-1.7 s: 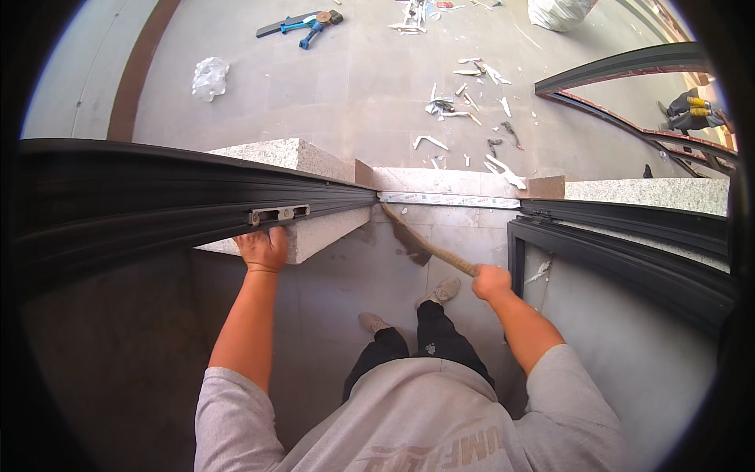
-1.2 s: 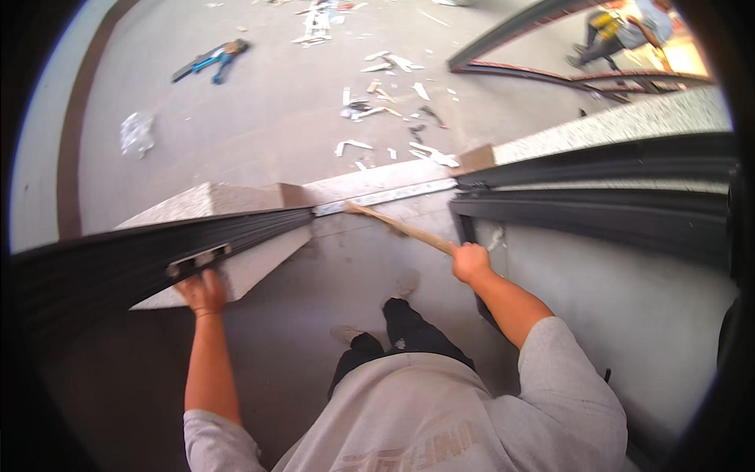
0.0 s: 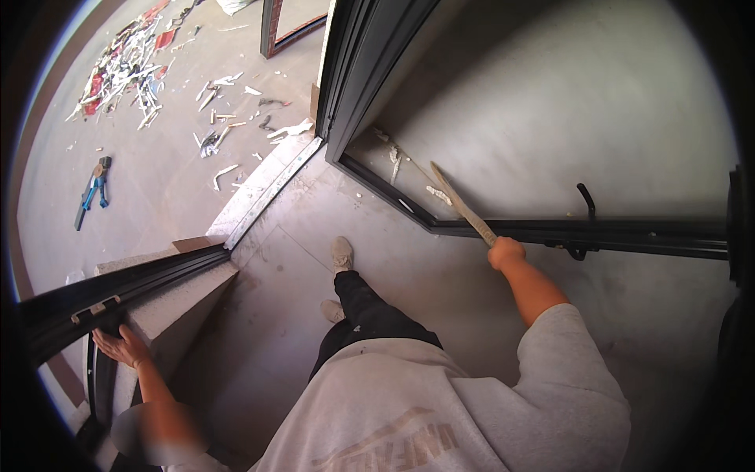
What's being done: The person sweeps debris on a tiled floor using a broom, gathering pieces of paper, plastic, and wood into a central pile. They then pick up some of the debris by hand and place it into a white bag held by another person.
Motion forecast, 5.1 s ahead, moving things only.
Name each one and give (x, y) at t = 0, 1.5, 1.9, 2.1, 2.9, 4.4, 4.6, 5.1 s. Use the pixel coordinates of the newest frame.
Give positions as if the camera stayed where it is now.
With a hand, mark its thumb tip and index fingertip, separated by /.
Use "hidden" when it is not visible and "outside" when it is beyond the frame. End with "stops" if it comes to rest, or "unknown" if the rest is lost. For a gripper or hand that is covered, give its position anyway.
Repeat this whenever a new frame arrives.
straw broom: (462, 208) (495, 333) (487, 250) (455, 201) (456, 234) (468, 306) (489, 312) (531, 285)
black-framed glass door: (531, 153) (433, 114) (301, 231) (313, 267) (312, 261) (323, 259) (349, 236) (449, 137)
left hand: (117, 324)/(94, 323) (512, 330)/(505, 321) (442, 357)/(437, 346) (433, 370)/(428, 361) (417, 375)/(405, 363) (476, 369)/(472, 356) (500, 347)/(498, 335) (566, 263)/(567, 255)
right hand: (497, 253)/(501, 250) (509, 363)/(512, 361) (504, 302)/(503, 306) (475, 247)/(477, 256) (458, 276)/(458, 287) (493, 342)/(493, 341) (516, 358)/(518, 356) (535, 319)/(535, 317)

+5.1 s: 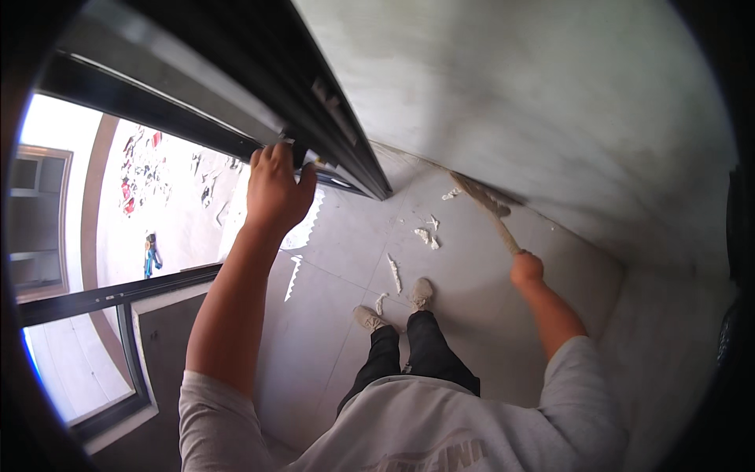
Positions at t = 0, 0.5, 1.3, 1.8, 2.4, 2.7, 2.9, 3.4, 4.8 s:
straw broom: (493, 215) (350, 262) (278, 289) (230, 293) (233, 282) (193, 239) (202, 256) (195, 202) (188, 190)
black-framed glass door: (277, 112) (304, 73) (327, 71) stops
left hand: (303, 168)/(288, 159) (283, 147)/(265, 103) (225, 385)/(224, 383) (171, 356)/(167, 353) (148, 323)/(145, 335) (148, 319)/(147, 334) (149, 321)/(148, 335) stops
right hand: (516, 264)/(519, 261) (396, 303)/(404, 299) (285, 324)/(290, 327) (262, 309)/(269, 307) (248, 264)/(252, 257) (210, 223)/(211, 218) (215, 225)/(217, 222) (221, 200)/(220, 187) (202, 198)/(211, 190)

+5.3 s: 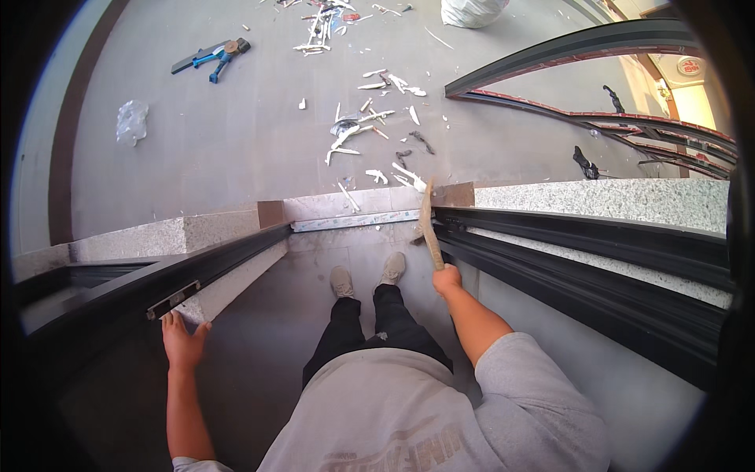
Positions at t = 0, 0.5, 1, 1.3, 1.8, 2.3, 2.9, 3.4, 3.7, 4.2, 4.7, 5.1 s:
straw broom: (429, 232) (401, 248) (363, 222) (366, 180) (342, 174) (308, 148) (369, 77) (414, 148) (419, 106) (461, 148) (374, 35) outside
left hand: (204, 326)/(174, 310) (202, 328)/(174, 313) (206, 329)/(179, 313) (209, 331)/(181, 316) (210, 330)/(183, 308) (219, 340)/(201, 326) (222, 358)/(204, 357) (300, 331)/(292, 333) (294, 287)/(285, 286) (274, 211)/(270, 211) (231, 142)/(232, 146) (224, 147)/(226, 154)
right hand: (436, 271)/(438, 271) (429, 295)/(429, 293) (413, 256)/(415, 244) (419, 230)/(418, 219) (399, 225)/(400, 214) (351, 180)/(352, 178) (422, 90)/(420, 88) (470, 139)/(465, 137) (476, 123)/(472, 118) (450, 162)/(449, 166) (375, 40)/(377, 42) (344, 13)/(348, 18)

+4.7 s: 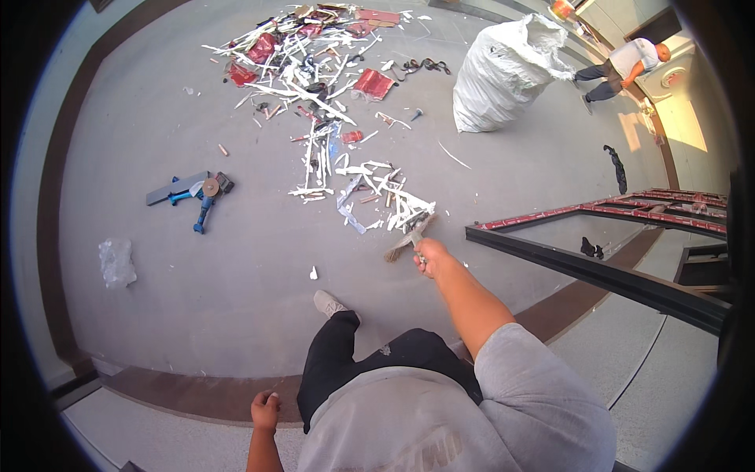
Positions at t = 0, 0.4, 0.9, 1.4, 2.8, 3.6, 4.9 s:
straw broom: (414, 236) (350, 147) (300, 295) (326, 127) (365, 56) (247, 98) (186, 59)
left hand: (275, 395)/(275, 393) (267, 397)/(269, 397) (292, 394)/(295, 393) (342, 374)/(344, 378) (355, 271)/(347, 276) (271, 232)/(272, 239) (186, 134)/(187, 145)
right hand: (416, 246)/(418, 246) (373, 202)/(377, 208) (351, 302)/(353, 293) (368, 115)/(375, 115) (396, 49)/(397, 49) (292, 95)/(294, 101) (235, 42)/(240, 45)

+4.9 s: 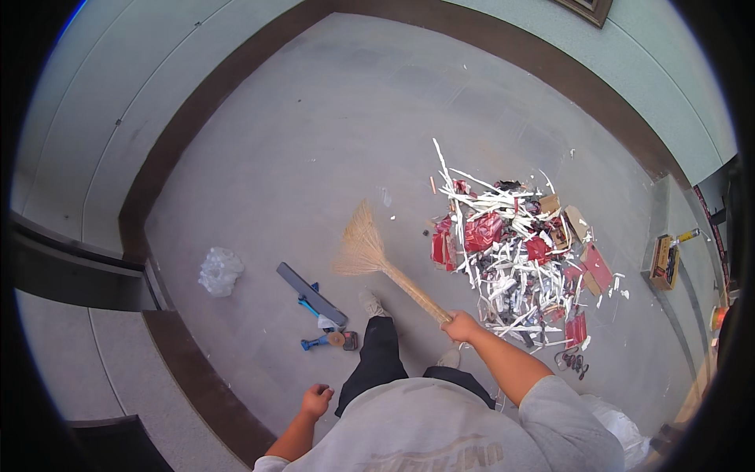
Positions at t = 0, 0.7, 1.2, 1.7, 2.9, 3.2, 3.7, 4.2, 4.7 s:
straw broom: (386, 267) (422, 215) (506, 278) (485, 186) (506, 302) (504, 310) (485, 411) (461, 432) (461, 432)
left hand: (332, 390)/(329, 388) (273, 298)/(275, 301) (286, 297)/(288, 302) (326, 294)/(326, 288) (344, 240)/(338, 238) (368, 240)/(362, 239) (377, 262)/(371, 259) (415, 281)/(411, 276) (469, 242)/(465, 238)
right hand: (441, 328)/(444, 324) (437, 210)/(440, 210) (508, 288)/(514, 289) (511, 205)/(517, 202) (467, 334)/(461, 343) (462, 336)/(451, 341) (425, 424)/(419, 433) (395, 424)/(400, 424) (447, 426)/(445, 424)

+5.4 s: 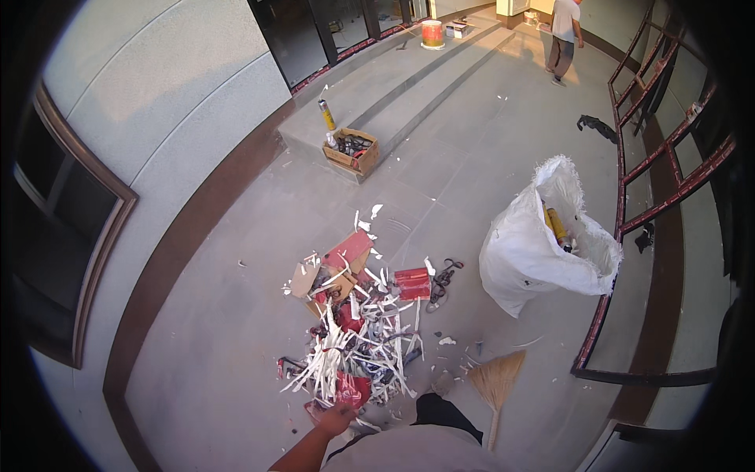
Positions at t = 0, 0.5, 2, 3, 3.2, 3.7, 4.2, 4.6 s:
small red plastic wrapper: (316, 411) (316, 411) (316, 411) (321, 413) (308, 413) (294, 405) stops
large crumpled red plastic wrapper: (353, 391) (353, 391) (353, 391) (351, 394) (351, 396) (317, 405) stops
bunch of white foam strips: hidden hidden (377, 365) (377, 365) (377, 365) (377, 365) (375, 387) (365, 371)
left hand: (356, 413)/(354, 414) (325, 443)/(325, 446) outside (317, 408)/(315, 406) (306, 407)/(305, 406) (285, 404)/(282, 404) (368, 416)/(374, 411) (356, 386)/(353, 371)
right hand: (491, 405)/(486, 407) (474, 440)/(468, 441) outside (352, 382)/(353, 376) (347, 383)/(349, 381) (312, 425)/(310, 421) (404, 381)/(406, 378) (384, 360)/(386, 360)

